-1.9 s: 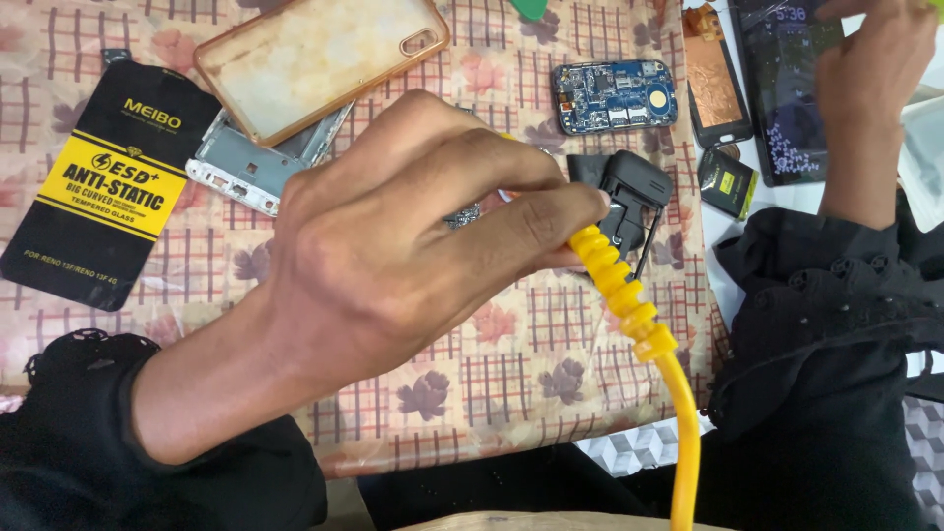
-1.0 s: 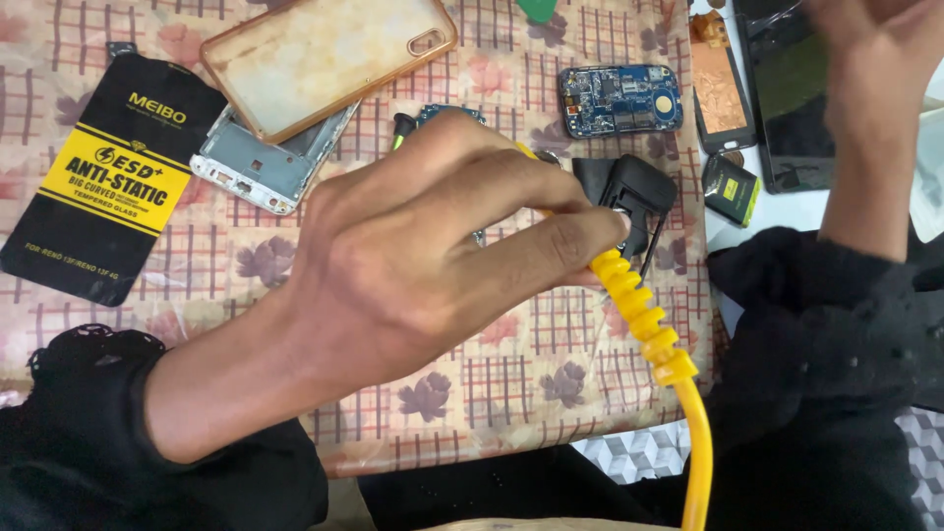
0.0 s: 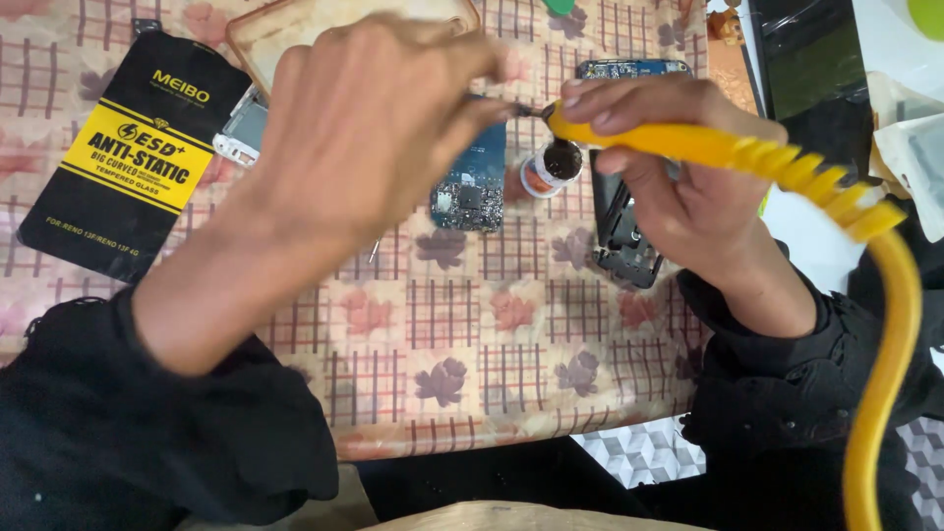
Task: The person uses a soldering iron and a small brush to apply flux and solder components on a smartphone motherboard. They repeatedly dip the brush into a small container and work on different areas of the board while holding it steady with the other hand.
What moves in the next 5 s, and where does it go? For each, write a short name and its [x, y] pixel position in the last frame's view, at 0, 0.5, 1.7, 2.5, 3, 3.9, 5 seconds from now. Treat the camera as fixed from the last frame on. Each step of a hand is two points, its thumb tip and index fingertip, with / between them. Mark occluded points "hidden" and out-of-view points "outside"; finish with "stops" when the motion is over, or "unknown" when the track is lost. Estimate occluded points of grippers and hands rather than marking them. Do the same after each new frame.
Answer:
green and black screwdriver: [375, 248] [411, 169] [457, 42] [465, 48] [467, 56] [452, 45] [452, 47]
left hand: [492, 115]/[472, 77] [430, 181]/[390, 139] [451, 69]/[442, 22] [460, 75]/[445, 31] [467, 81]/[454, 42] [445, 73]/[424, 42] [443, 72]/[423, 47]

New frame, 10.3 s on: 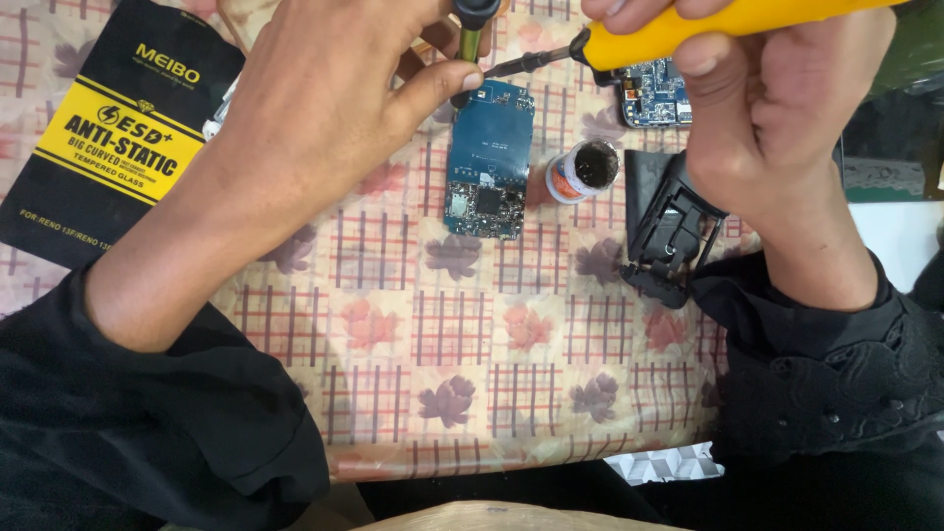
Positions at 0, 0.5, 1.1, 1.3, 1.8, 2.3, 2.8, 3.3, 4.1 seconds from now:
yellow soldering iron: hidden hidden [753, 248] [716, 301] [678, 376] [677, 350] [657, 345] [647, 343] [644, 338]
green and black screwdriver: [469, 41] [469, 44] [470, 47] [466, 51] [458, 37] [442, 45] [450, 41] stops
left hand: [465, 71]/[445, 39] [465, 73]/[445, 38] [470, 72]/[449, 35] [465, 76]/[449, 35] [459, 70]/[456, 4] [455, 76]/[437, 27] [458, 75]/[448, 15] [460, 77]/[442, 13] [457, 72]/[442, 20]

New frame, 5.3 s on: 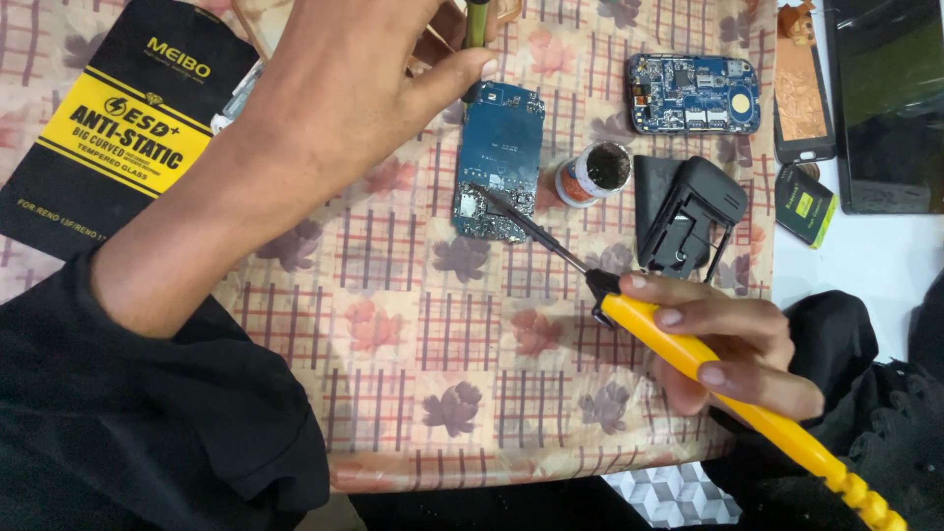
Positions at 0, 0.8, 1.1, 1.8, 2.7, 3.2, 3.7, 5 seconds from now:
yellow soldering iron: [664, 336] [654, 360] [657, 364] [644, 377] [702, 365] [739, 336] [722, 344] [685, 349]
green and black screwdriver: [476, 25] [475, 26] [477, 27] [476, 28] [476, 31] [485, 41] stops
left hand: [472, 58]/[465, 16] [468, 57]/[459, 22] [472, 61]/[459, 22] [474, 61]/[461, 30] [471, 61]/[458, 26] [483, 68]/[471, 13] [484, 74]/[478, 12] [467, 72]/[464, 24]
right hand: [679, 393]/[723, 355] [675, 419]/[712, 380] [670, 426]/[706, 388] [645, 431]/[697, 405] [742, 437]/[787, 402] [762, 389]/[806, 342] [781, 420]/[784, 352] [720, 418]/[759, 370]

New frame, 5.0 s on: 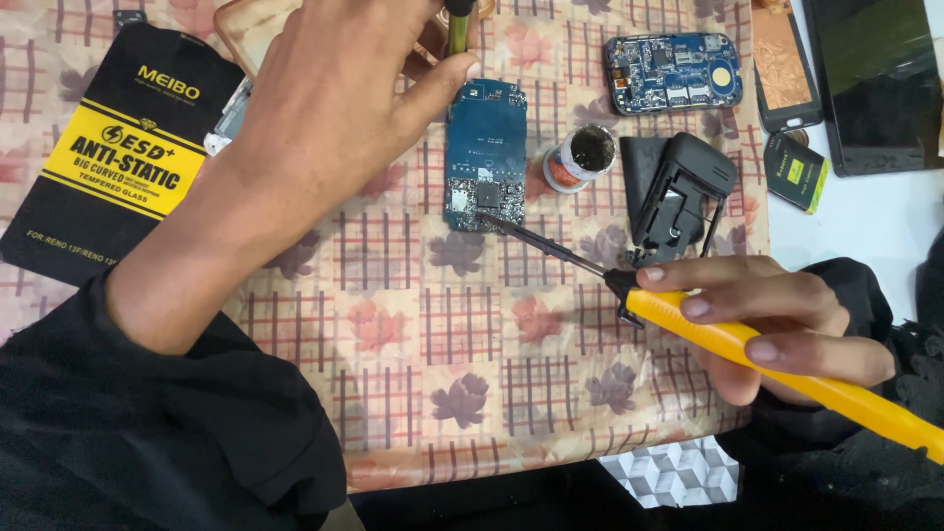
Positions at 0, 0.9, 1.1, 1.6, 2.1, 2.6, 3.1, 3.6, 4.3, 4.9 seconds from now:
yellow soldering iron: [690, 323] [727, 320] [723, 319] [717, 321] [707, 349] [641, 406] [616, 417] [611, 420] [771, 294] [856, 218]
right hand: [731, 387]/[765, 337] [789, 399]/[792, 338] [793, 402]/[801, 340] [780, 400]/[803, 342] [738, 413]/[775, 369] [642, 435]/[675, 441] [610, 435]/[638, 445] [600, 441]/[621, 462] [860, 363]/[814, 308] [921, 231]/[901, 186]

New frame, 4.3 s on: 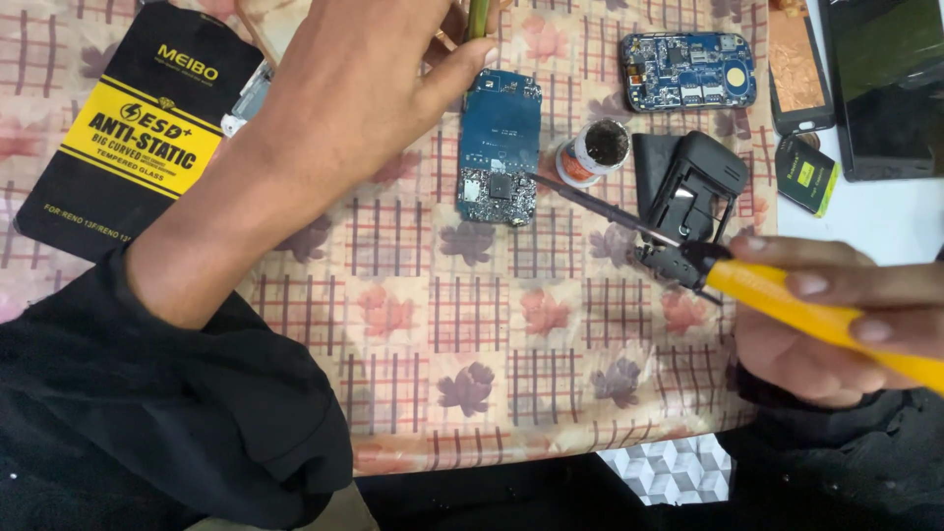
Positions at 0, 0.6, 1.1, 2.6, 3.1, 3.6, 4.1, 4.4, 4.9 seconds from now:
yellow soldering iron: [782, 298] [870, 224] [805, 191] [829, 186] [810, 174] [783, 182] [762, 201] stops
right hand: [869, 369]/[824, 313] [936, 239]/[918, 194] [864, 228]/[879, 156] outside/[877, 187] [915, 195]/[846, 144] [883, 226]/[853, 147] [869, 251]/[867, 154] [872, 248]/[853, 162] [866, 249]/[840, 162]

